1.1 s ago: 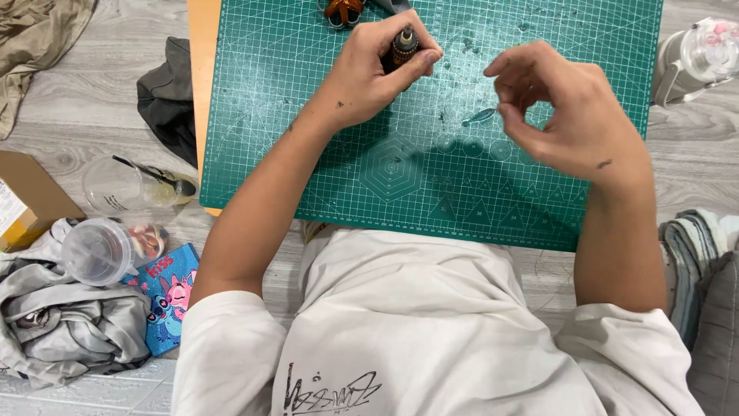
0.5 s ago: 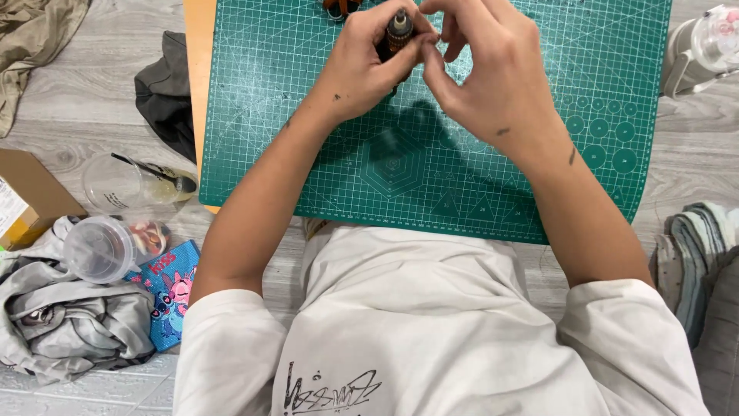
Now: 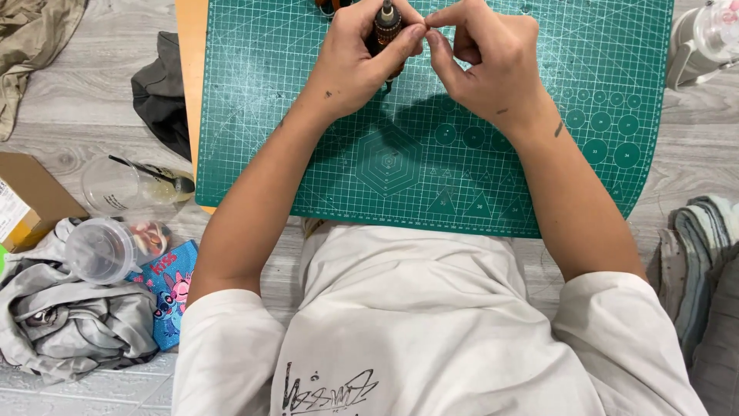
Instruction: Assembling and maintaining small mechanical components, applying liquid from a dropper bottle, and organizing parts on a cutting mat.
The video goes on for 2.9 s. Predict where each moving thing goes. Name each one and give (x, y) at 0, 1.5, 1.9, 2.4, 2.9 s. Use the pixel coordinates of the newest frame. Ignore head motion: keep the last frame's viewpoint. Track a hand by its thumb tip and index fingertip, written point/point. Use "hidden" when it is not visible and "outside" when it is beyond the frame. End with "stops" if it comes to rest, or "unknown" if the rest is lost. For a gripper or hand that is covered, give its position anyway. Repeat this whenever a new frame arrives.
left hand: (423, 31)/(422, 33) (423, 31)/(424, 38) (422, 32)/(424, 37) (422, 32)/(423, 37) (414, 27)/(410, 18)
right hand: (427, 30)/(433, 30) (428, 44)/(434, 42) (428, 42)/(433, 43) (429, 41)/(434, 39) (426, 48)/(412, 35)

